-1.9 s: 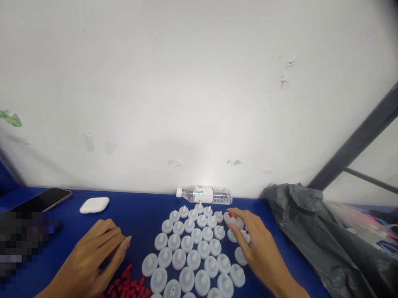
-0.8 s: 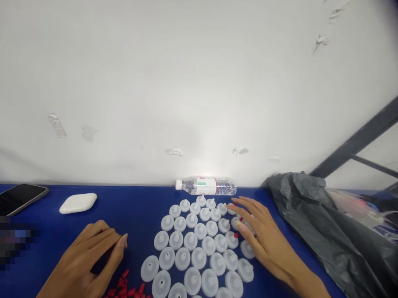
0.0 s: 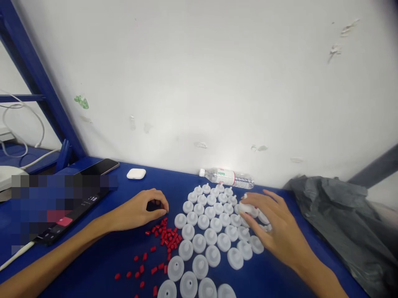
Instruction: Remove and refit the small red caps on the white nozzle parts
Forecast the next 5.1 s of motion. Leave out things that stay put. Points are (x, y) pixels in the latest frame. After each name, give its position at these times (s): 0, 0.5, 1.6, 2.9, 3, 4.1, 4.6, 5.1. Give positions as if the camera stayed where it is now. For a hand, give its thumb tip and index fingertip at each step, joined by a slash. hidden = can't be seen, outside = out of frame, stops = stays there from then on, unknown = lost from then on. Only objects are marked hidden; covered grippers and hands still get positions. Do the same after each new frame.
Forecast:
white nozzle part: (248, 209) (244, 254) (231, 272) (212, 269) (212, 271) (209, 279) (259, 202) (249, 210)
small red cap: hidden hidden (183, 216) (193, 246) (191, 249) hidden hidden hidden
left hand: (168, 210)/(167, 214) (172, 219)/(168, 220) (181, 219)/(184, 215) (187, 249)/(201, 243) (186, 253)/(197, 254) (187, 256)/(185, 275) (166, 208)/(157, 218) (164, 212)/(154, 222)
right hand: (245, 215)/(242, 204) (230, 233)/(221, 224) (219, 253)/(212, 244) (219, 262)/(209, 270) (218, 269)/(210, 278) (211, 278)/(199, 284) (256, 200)/(245, 187) (247, 207)/(237, 196)

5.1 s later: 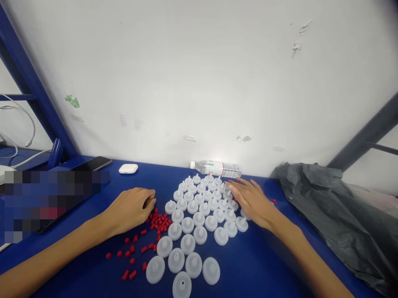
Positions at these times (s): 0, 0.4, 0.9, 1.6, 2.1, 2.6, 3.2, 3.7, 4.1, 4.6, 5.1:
white nozzle part: hidden hidden hidden (222, 209) (198, 229) (197, 231) (191, 228) (197, 215) (236, 189) (229, 191) (229, 195)
small red cap: hidden hidden hidden (163, 189) (181, 226) (186, 228) (178, 228) (189, 215) (227, 185) (232, 186) (232, 189)
left hand: (154, 199)/(145, 209) (155, 196)/(145, 208) (156, 192)/(146, 205) (165, 193)/(165, 190) (175, 230)/(192, 222) (174, 235)/(192, 228) (172, 230)/(184, 229) (170, 223)/(183, 218) (161, 198)/(165, 197) (161, 202)/(158, 209) (161, 205)/(156, 212)
right hand: (233, 191)/(225, 184) (232, 188)/(230, 191) (234, 184)/(233, 187) (213, 214)/(222, 208) (185, 247)/(203, 236) (182, 253)/(198, 237) (186, 239)/(191, 241) (198, 219)/(190, 208) (229, 188)/(228, 185) (232, 188)/(229, 188) (238, 183)/(236, 187)

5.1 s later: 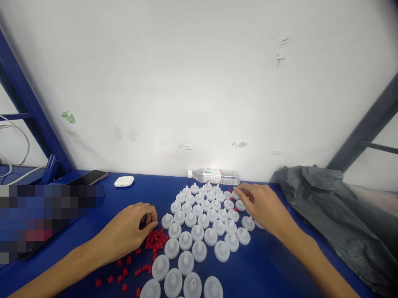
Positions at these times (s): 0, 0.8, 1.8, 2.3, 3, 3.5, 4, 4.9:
white nozzle part: (243, 236) (230, 201) (188, 251) (183, 236) (197, 221) (251, 215) (246, 250) (246, 250)
small red cap: hidden hidden hidden hidden (187, 221) (243, 209) (250, 242) (250, 242)
white nozzle part: (248, 223) (248, 223) (248, 223) (248, 223) (248, 223) (248, 223) (248, 223) (215, 216)
left hand: (157, 220)/(152, 228) (161, 209)/(158, 215) unknown
right hand: (236, 191)/(235, 195) (234, 199)/(234, 202) (182, 273)/(192, 254) (184, 250)/(186, 240) (206, 227)/(191, 217) (242, 214)/(246, 216) (251, 218)/(249, 216) (213, 222)/(214, 208)

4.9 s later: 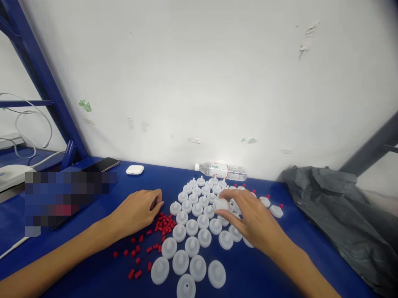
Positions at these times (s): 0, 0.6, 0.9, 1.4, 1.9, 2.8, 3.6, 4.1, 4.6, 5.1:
white nozzle part: (222, 206) (216, 214) (215, 216) (213, 216) (208, 224) (200, 232) (197, 229) (193, 238) (198, 222) (253, 198)
small red cap: hidden hidden hidden hidden hidden (188, 228) (184, 226) (181, 232) (190, 220) (247, 190)
left hand: (162, 202)/(157, 208) (163, 198)/(160, 204) (161, 196)/(161, 199) (163, 199)/(160, 204) (175, 203)/(176, 206) (181, 229)/(189, 228) (177, 226)/(185, 231) (177, 233)/(182, 243) (174, 222)/(183, 227) (163, 201)/(154, 212)
right hand: (220, 212)/(221, 199) (210, 223)/(211, 210) (210, 224)/(211, 211) (209, 224)/(207, 212) (198, 233)/(200, 218) (192, 238)/(194, 224) (196, 241)/(194, 237) (207, 247)/(193, 253) (209, 229)/(191, 221) (246, 192)/(247, 192)

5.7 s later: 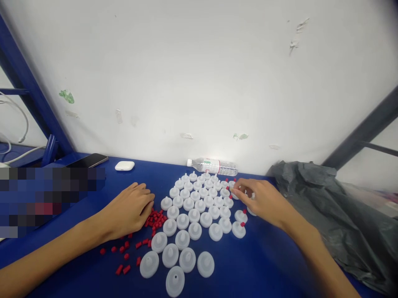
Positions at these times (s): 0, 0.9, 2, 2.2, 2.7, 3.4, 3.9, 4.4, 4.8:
white nozzle part: hidden (220, 193) (194, 225) (189, 232) (191, 233) (190, 232) (186, 232) (182, 220) (182, 228)
small red cap: hidden hidden hidden hidden hidden hidden hidden (168, 218) (170, 226)
left hand: (153, 202)/(147, 213) (158, 196)/(154, 197) (165, 223)/(178, 216) (165, 229)/(179, 224) (167, 234)/(180, 230) (167, 232)/(186, 226) (171, 230)/(180, 226) (169, 221)/(176, 212) (166, 224)/(171, 231)
right hand: (233, 190)/(236, 196) (217, 194)/(217, 192) (177, 249)/(195, 226) (170, 255)/(189, 230) (171, 249)/(188, 231) (172, 244)/(187, 230) (171, 248)/(182, 228) (182, 231)/(179, 209) (178, 240)/(177, 215)

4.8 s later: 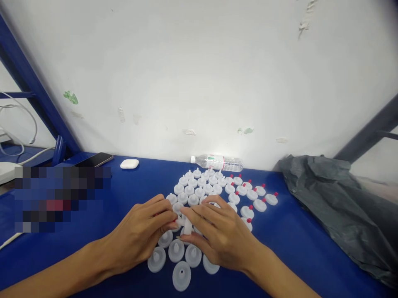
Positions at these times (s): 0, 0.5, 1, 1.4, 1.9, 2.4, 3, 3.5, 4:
white nozzle part: (186, 224) (205, 204) (231, 188) (224, 198) stops
small red cap: (175, 222) (196, 206) (225, 184) (225, 190) (226, 192) stops
white nozzle part: hidden hidden (231, 209) (231, 209) (231, 209) (231, 208) (213, 198) (198, 217) (189, 228)
left hand: (170, 220)/(176, 226) (165, 207)/(173, 206) (154, 196)/(147, 208) (146, 202)/(136, 212) (144, 204)/(140, 214) unknown
right hand: (182, 235)/(181, 211) (206, 205)/(198, 201) (225, 187)/(225, 185) (224, 193)/(224, 192) (223, 194)/(225, 191) (234, 206)/(235, 208) (211, 203)/(205, 196) (188, 228)/(195, 213) (178, 241)/(184, 223)

